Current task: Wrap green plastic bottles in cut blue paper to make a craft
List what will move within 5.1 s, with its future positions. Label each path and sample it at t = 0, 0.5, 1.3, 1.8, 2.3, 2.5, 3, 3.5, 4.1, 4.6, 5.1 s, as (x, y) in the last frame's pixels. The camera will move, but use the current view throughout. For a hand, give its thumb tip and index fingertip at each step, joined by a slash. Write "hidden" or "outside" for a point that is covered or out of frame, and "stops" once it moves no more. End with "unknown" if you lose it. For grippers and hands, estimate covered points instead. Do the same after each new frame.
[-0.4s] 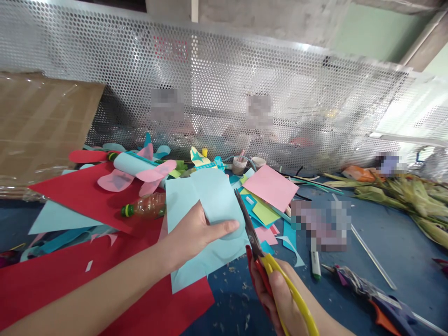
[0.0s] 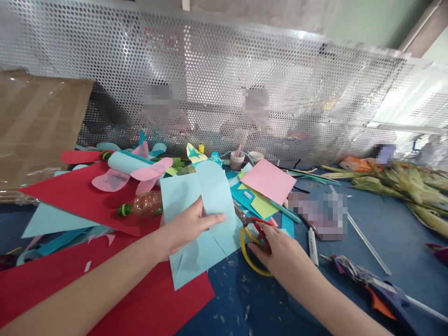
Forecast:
scissors with red and yellow handles: (249, 226) (257, 242) stops
rounded light blue paper cutout: (217, 203) (236, 226) (242, 242) (244, 243) (249, 265) (254, 248) (254, 237) (254, 233) (243, 212) (242, 209) (245, 207)
left hand: (230, 216)/(223, 201) (245, 245)/(246, 222) (243, 216)/(252, 231) (245, 225)/(251, 237) (255, 241)/(255, 260) (264, 267)/(258, 264) (263, 258)/(261, 263) (254, 257)/(253, 258) (259, 241)/(256, 235) (257, 238)/(256, 230) (252, 233)/(246, 241)
right hand: (252, 240)/(253, 226) (248, 238)/(253, 228) (249, 236)/(258, 250) (250, 234)/(262, 249) (252, 233)/(252, 240) (260, 224)/(263, 234) (267, 216)/(269, 224) (277, 213)/(270, 218) (243, 239)/(240, 249) (253, 230)/(247, 250) (256, 224)/(247, 245)

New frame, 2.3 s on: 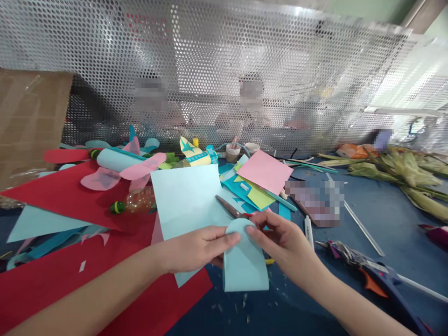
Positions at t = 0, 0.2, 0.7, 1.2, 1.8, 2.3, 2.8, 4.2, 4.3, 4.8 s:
rounded light blue paper cutout: (244, 257) (249, 239) (249, 229) (249, 225) (238, 205) (236, 202) (240, 199) (225, 225) (224, 235) (220, 248)
left hand: (249, 233)/(251, 251) (259, 259)/(254, 255) (258, 249)/(257, 253) (250, 249)/(249, 249) (253, 233)/(251, 226) (251, 230)/(251, 222) (247, 225)/(241, 233) (233, 214)/(231, 207) (234, 217)/(233, 215) (237, 220)/(233, 227)
right hand: (247, 225)/(248, 232) (254, 216)/(258, 225) (261, 207)/(264, 215) (271, 204)/(265, 209) (238, 231)/(235, 241) (248, 222)/(243, 242) (251, 215)/(242, 237) (241, 225)/(251, 246) (239, 230)/(253, 249) (236, 237)/(246, 252)

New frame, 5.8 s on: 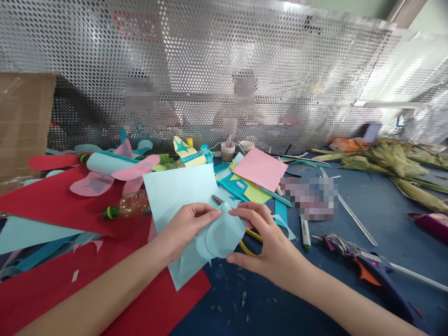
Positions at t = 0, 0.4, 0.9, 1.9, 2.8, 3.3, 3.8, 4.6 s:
scissors with red and yellow handles: (249, 231) (249, 231) (249, 231) (242, 222) (239, 242) (237, 258) stops
rounded light blue paper cutout: (222, 233) (224, 227) (225, 226) (207, 212) (171, 190) (185, 226) (190, 227) (190, 227)
left hand: (227, 210)/(222, 218) (226, 211)/(219, 218) (227, 234)/(226, 194) (210, 217)/(217, 187) (166, 198)/(181, 158) (174, 241)/(205, 184) (178, 247)/(210, 186) (180, 246)/(212, 186)
right hand: (229, 252)/(228, 216) (243, 217)/(235, 215) (251, 204)/(241, 203) (251, 231)/(253, 228) unknown

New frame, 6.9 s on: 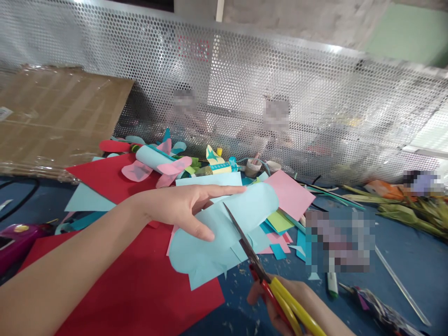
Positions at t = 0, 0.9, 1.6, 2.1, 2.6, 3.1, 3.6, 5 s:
scissors with red and yellow handles: (261, 273) (260, 275) (260, 274) (260, 272) (260, 271) (260, 271) (267, 275) (298, 249)
rounded light blue paper cutout: (223, 226) (224, 229) (225, 234) (224, 233) (223, 235) (224, 236) (225, 230) (256, 236)
left hand: (212, 245)/(246, 191) (216, 246)/(246, 194) (217, 251)/(248, 198) (213, 254)/(248, 197) (218, 259)/(248, 198) (216, 262)/(248, 200) (220, 247)/(241, 192) (250, 252)/(248, 213)
right hand: outside/(253, 316) outside/(247, 309) (289, 325)/(249, 311) (290, 326)/(251, 313) (289, 328)/(247, 314) (289, 325)/(249, 310) (264, 326)/(268, 296) (295, 228)/(298, 204)

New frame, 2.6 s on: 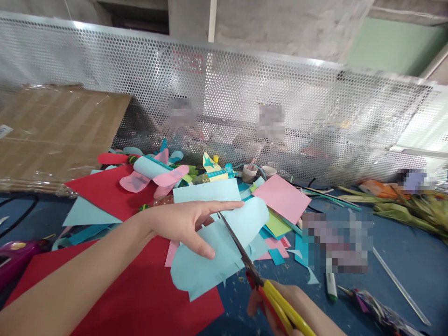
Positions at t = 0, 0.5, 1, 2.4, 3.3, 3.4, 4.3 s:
scissors with red and yellow handles: (258, 277) (257, 277) (265, 282) (294, 253) stops
rounded light blue paper cutout: (221, 243) (221, 244) (222, 237) (254, 242) (273, 217) (273, 221) (277, 217)
large light blue paper sheet: (209, 193) (209, 193) (209, 193) (209, 193) (223, 232) (219, 231) (223, 177)
left hand: (215, 267)/(244, 205) (214, 270)/(244, 207) (217, 255)/(238, 199) (249, 259)/(246, 220) (214, 197)/(212, 183) (203, 194)/(202, 177) (193, 161)/(191, 158)
right hand: (284, 332)/(247, 324) (283, 329)/(249, 319) (264, 334)/(269, 304) (290, 232)/(292, 208) (280, 219)/(271, 227) (279, 220)/(270, 223) (271, 233)/(270, 214)

